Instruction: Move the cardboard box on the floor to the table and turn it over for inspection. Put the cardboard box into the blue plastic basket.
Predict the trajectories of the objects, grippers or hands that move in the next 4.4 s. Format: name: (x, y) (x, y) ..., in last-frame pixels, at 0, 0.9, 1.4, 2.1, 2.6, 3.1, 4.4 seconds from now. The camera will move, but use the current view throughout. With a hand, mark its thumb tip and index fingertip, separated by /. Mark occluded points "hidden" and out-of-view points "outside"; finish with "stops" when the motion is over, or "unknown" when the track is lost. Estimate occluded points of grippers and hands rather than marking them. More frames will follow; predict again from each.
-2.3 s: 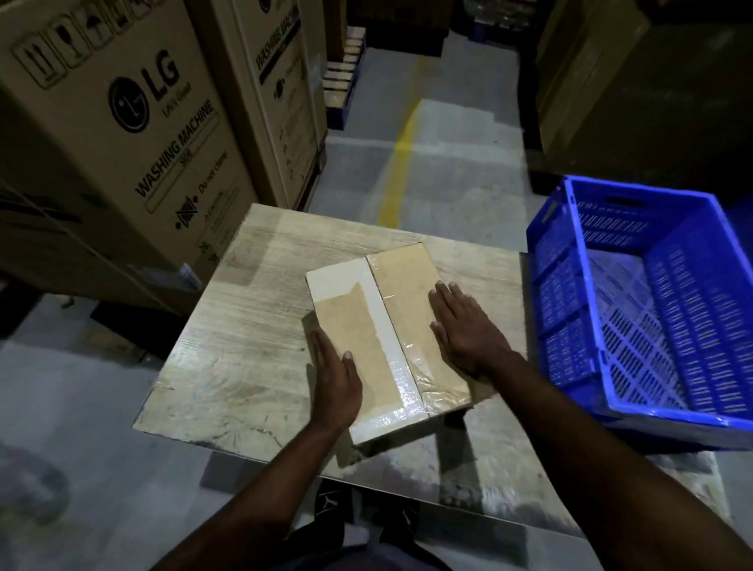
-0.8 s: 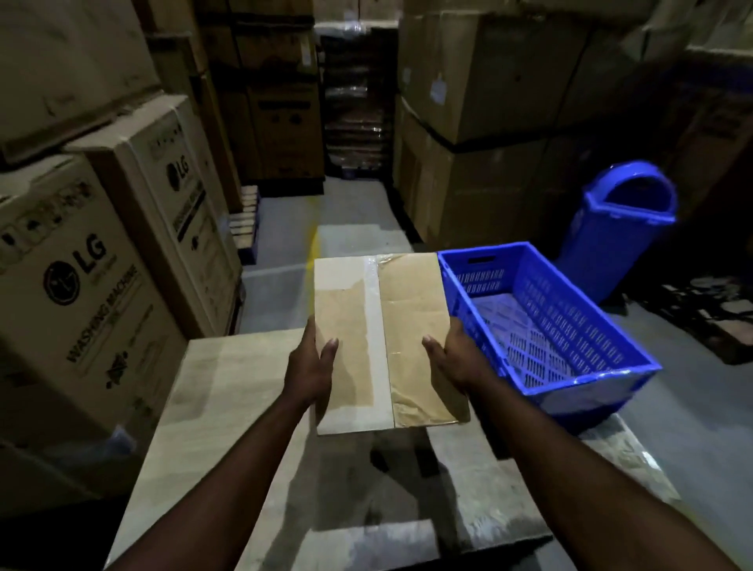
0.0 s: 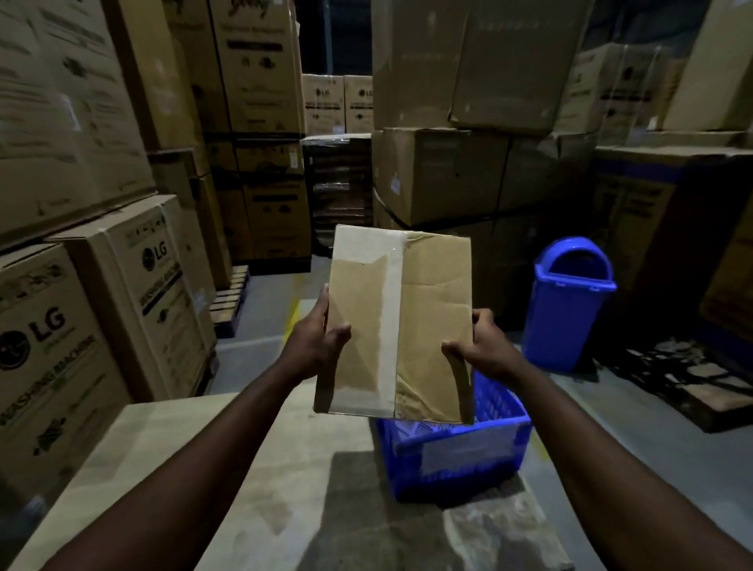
taped cardboard box with white label: (398, 324) (441, 301) (431, 313) (419, 320) (417, 324) (416, 328) (422, 333)
left hand: (356, 322)/(334, 283) (394, 306)/(385, 291) (397, 331)/(392, 327) (384, 342)/(382, 340) (384, 345)/(380, 344) (384, 350)/(377, 348) (451, 530)/(412, 510)
right hand: (444, 345)/(469, 316) (481, 309)/(491, 297) (472, 330)/(469, 314) (462, 345)/(459, 333) (461, 348)/(459, 340) (455, 346)/(459, 337) (478, 484)/(469, 458)

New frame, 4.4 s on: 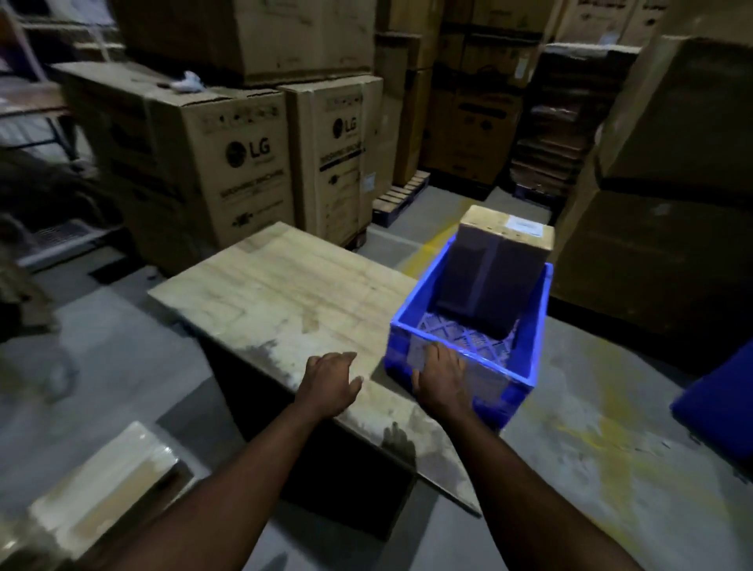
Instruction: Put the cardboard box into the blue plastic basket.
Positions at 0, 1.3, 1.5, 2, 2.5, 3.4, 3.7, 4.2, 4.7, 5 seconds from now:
PICO cardboard box with UN 3481 mark: hidden outside outside outside outside (61, 348) (191, 315) (302, 311) (330, 291) (334, 294)
left hand: (363, 375)/(353, 351) outside outside outside outside outside (130, 311)/(120, 300) (258, 279)/(251, 279) (294, 265)/(289, 258) (296, 267)/(288, 255)
right hand: (416, 375)/(426, 357) outside outside outside outside (109, 337)/(133, 325) (232, 317)/(253, 309) (332, 319)/(349, 317) (348, 292)/(367, 291) (347, 294)/(367, 289)

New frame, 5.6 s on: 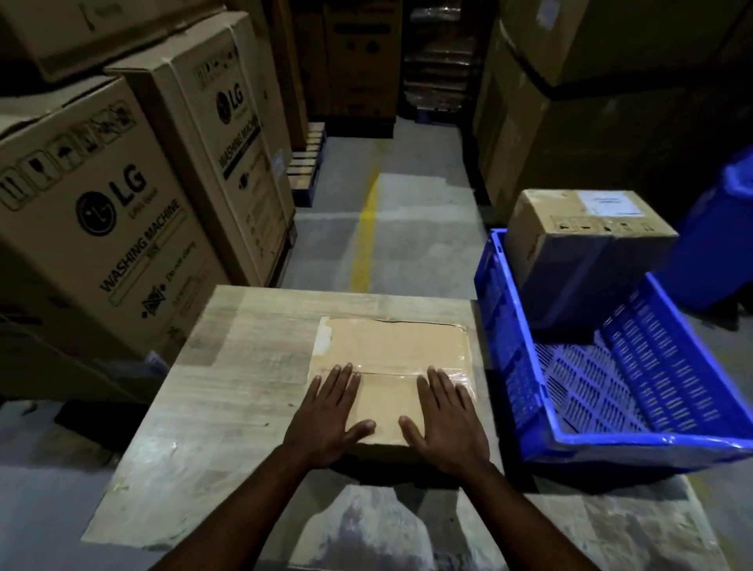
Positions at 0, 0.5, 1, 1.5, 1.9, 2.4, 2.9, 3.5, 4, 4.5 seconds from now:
PICO cardboard box with UN 3481 mark: (392, 386) (392, 386) (392, 386) (392, 386) (392, 386) (392, 386) (392, 386) (379, 357) (375, 386) (376, 383)
left hand: (372, 419)/(355, 371) (356, 377)/(343, 341) (350, 360)/(341, 329) (337, 336)/(326, 310) (341, 338)/(330, 313) (349, 386)/(340, 355) (324, 410)/(300, 363) (311, 340)/(279, 323) (311, 326)/(285, 327) (367, 374)/(363, 338)
right hand: (404, 415)/(423, 375) (393, 380)/(412, 346) (389, 355)/(412, 328) (410, 341)/(426, 315) (404, 344)/(415, 318) (383, 383)/(394, 350) (420, 407)/(455, 366) (423, 349)/(463, 345) (432, 329)/(460, 332) (370, 368)/(387, 329)

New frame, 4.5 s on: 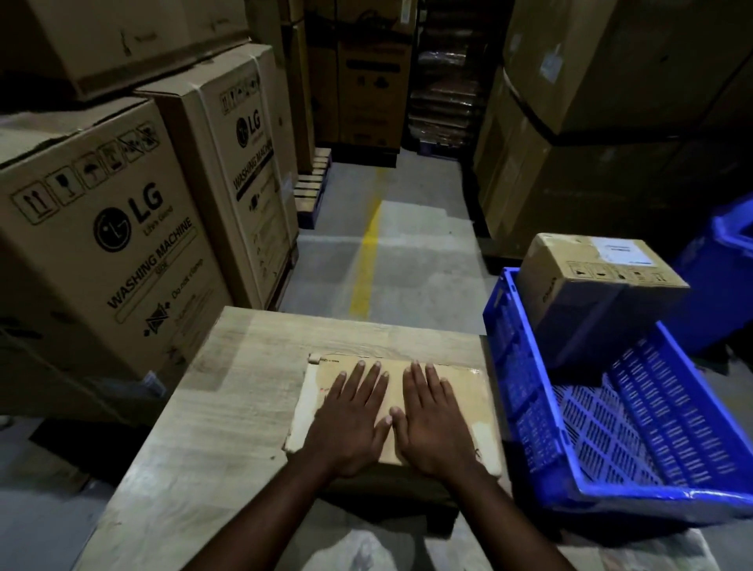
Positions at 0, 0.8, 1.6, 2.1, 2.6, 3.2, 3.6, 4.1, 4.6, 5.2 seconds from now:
PICO cardboard box with UN 3481 mark: (397, 424) (397, 424) (397, 424) (396, 421) (394, 390) (384, 375) (383, 397) (379, 420) stops
left hand: (391, 413)/(385, 374) (382, 422)/(384, 380) (366, 424)/(365, 381) (309, 434)/(290, 389) (325, 392)/(310, 363) (316, 351)/(316, 362) (318, 362)/(311, 368) (332, 409)/(319, 375) (329, 425)/(313, 391) (353, 434)/(344, 402)
right hand: (395, 407)/(409, 365) (410, 411)/(426, 370) (424, 414)/(439, 378) (473, 426)/(480, 421) (467, 394)/(467, 389) (453, 370)/(462, 355) (449, 372)/(460, 364) (421, 410)/(443, 377) (420, 425)/(432, 391) (400, 431)/(416, 395)

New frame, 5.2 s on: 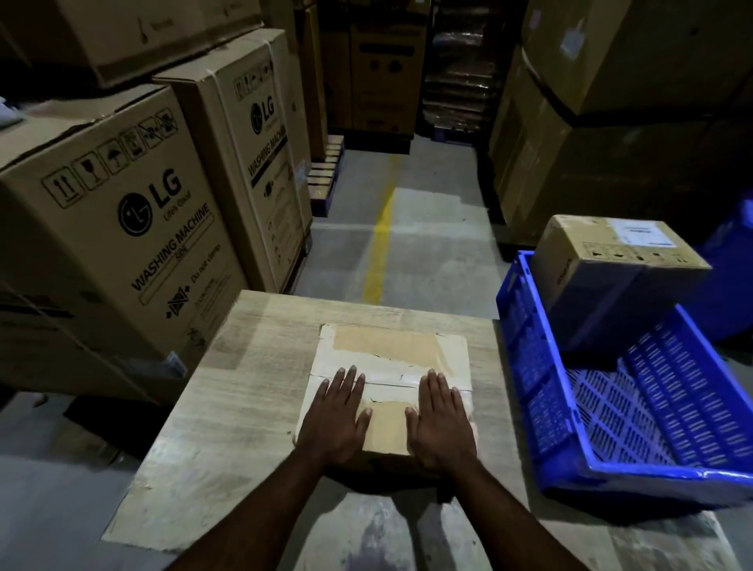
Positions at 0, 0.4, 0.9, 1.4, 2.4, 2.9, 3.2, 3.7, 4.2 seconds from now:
PICO cardboard box with UN 3481 mark: (389, 397) (389, 397) (389, 398) (417, 375) (397, 392) (407, 383) (432, 371) (411, 351) (376, 375)
left hand: (366, 410)/(357, 380) (338, 402)/(339, 372) (321, 396)/(318, 391) (377, 436)/(367, 464) (379, 398)/(373, 319) (383, 386)/(383, 309) (388, 384)/(367, 338) (386, 329)/(387, 298) (412, 406)/(441, 377)
right hand: (412, 407)/(428, 375) (444, 401)/(456, 372) (455, 404)/(466, 391) (459, 340)/(463, 311) (407, 401)/(419, 324) (412, 389)/(419, 310) (431, 374)/(453, 299) (432, 355)/(457, 311) (437, 418)/(450, 395)

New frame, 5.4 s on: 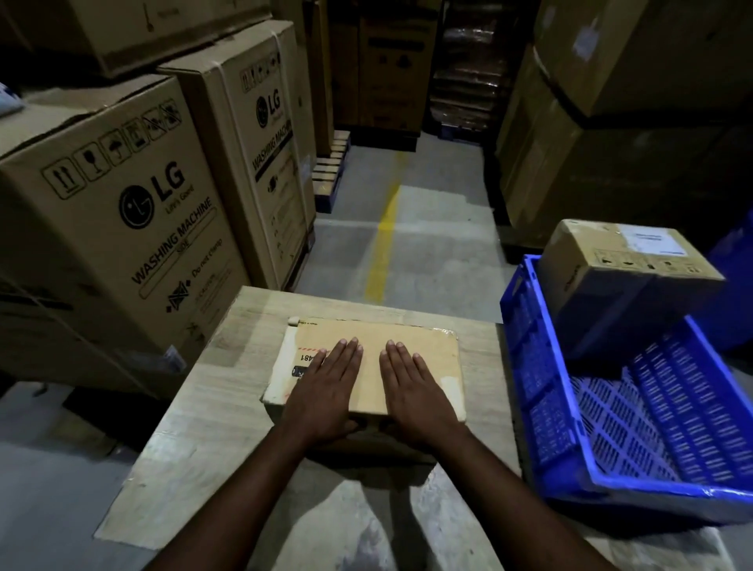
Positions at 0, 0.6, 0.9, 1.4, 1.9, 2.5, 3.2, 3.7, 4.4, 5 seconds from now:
PICO cardboard box with UN 3481 mark: (367, 384) (367, 384) (365, 383) (373, 354) (375, 354) (382, 343) (386, 359) stops
left hand: (361, 431)/(354, 354) (345, 425)/(332, 341) (294, 377)/(295, 363) (294, 323)/(305, 302) (342, 325)/(342, 291) (337, 321)/(307, 303) (382, 344)/(374, 305) (371, 327)/(369, 289) (371, 308)/(366, 276) (346, 314)/(322, 276)
right hand: (377, 430)/(390, 364) (377, 420)/(393, 345) (428, 372)/(452, 337) (441, 359)/(450, 332) (443, 353)/(451, 338) (438, 324)/(445, 296) (408, 349)/(417, 311) (397, 330)/(399, 298) (392, 309)/(398, 279) (431, 314)/(455, 281)

